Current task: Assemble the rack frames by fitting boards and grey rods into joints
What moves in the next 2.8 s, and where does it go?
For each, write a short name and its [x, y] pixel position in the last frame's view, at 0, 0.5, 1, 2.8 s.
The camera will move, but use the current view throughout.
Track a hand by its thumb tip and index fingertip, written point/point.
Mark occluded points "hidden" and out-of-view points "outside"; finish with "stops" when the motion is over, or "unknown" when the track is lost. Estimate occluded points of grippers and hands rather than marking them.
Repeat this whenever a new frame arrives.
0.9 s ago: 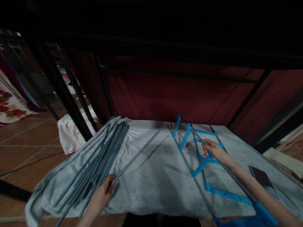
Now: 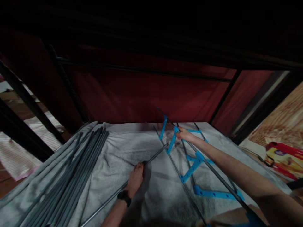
grey metal rod: [133, 179] [129, 156] [118, 150] [111, 152]
left hand: [138, 172]/[143, 166] [139, 150]/[141, 147] [128, 144]/[134, 137] [136, 145]/[142, 140]
right hand: [175, 136]/[176, 134] [176, 128]/[177, 132] [170, 127]/[171, 127] [166, 127]/[165, 127]

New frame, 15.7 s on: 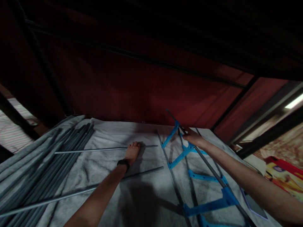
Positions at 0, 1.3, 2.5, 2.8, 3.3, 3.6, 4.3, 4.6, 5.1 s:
grey and blue rack side frame: [196, 180] [195, 182] [195, 183] [194, 186] [194, 189] [196, 189] [200, 194] [200, 193] [202, 194]
grey metal rod: [108, 149] [94, 134] [110, 127] [110, 133] [119, 142] [120, 146] stops
grey metal rod: [92, 187] [92, 187] [92, 187] [92, 187] [92, 187] [97, 190] [97, 191] [90, 184] [92, 173]
left hand: [137, 149]/[141, 146] [145, 133]/[152, 127] [141, 129]/[147, 122] [123, 130]/[132, 123] [134, 143]/[141, 136] [143, 179]/[149, 173] [156, 164]/[165, 155] [158, 160]/[166, 154] [163, 157]/[169, 152]
right hand: [183, 138]/[179, 127] [172, 133]/[168, 129] [174, 132]/[172, 130] [175, 133]/[172, 131] [175, 142]/[173, 140] [176, 138]/[178, 145] [183, 137]/[181, 144] [181, 138]/[180, 145] [185, 138]/[182, 145]

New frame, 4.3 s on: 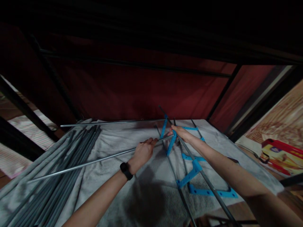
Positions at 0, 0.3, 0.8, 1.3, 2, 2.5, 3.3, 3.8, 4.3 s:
grey and blue rack side frame: [185, 165] [184, 164] [186, 165] [186, 164] [181, 167] [185, 168] [187, 170] [191, 170] [186, 167]
grey and blue rack side frame: [201, 160] [201, 160] [201, 160] [201, 160] [201, 160] [201, 160] [201, 160] [201, 160] [204, 151]
grey metal rod: [107, 158] [101, 151] [101, 144] [101, 142] [104, 153] [110, 151] [119, 159] stops
left hand: [150, 147]/[157, 141] [150, 144]/[157, 139] [154, 141]/[159, 138] [154, 140]/[159, 138] [136, 144]/[145, 138] [131, 150]/[141, 142] [198, 161]/[193, 160] [201, 160]/[195, 163] [202, 159]/[197, 161]
right hand: [171, 126]/[169, 131] [169, 126]/[169, 132] [172, 126]/[170, 132] [170, 126]/[169, 132] [167, 133]/[168, 133] [173, 133]/[173, 135] [181, 134]/[175, 137] unknown

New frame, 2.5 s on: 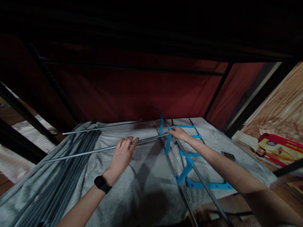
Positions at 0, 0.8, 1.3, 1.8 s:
grey and blue rack side frame: [197, 156] [197, 156] [197, 156] [201, 147]
grey metal rod: [109, 148] [117, 155] stops
left hand: [130, 149]/[139, 140] [191, 155]/[188, 155] [194, 155]/[190, 157] [196, 154]/[191, 156]
right hand: [169, 131]/[169, 133] [177, 132]/[172, 135] unknown

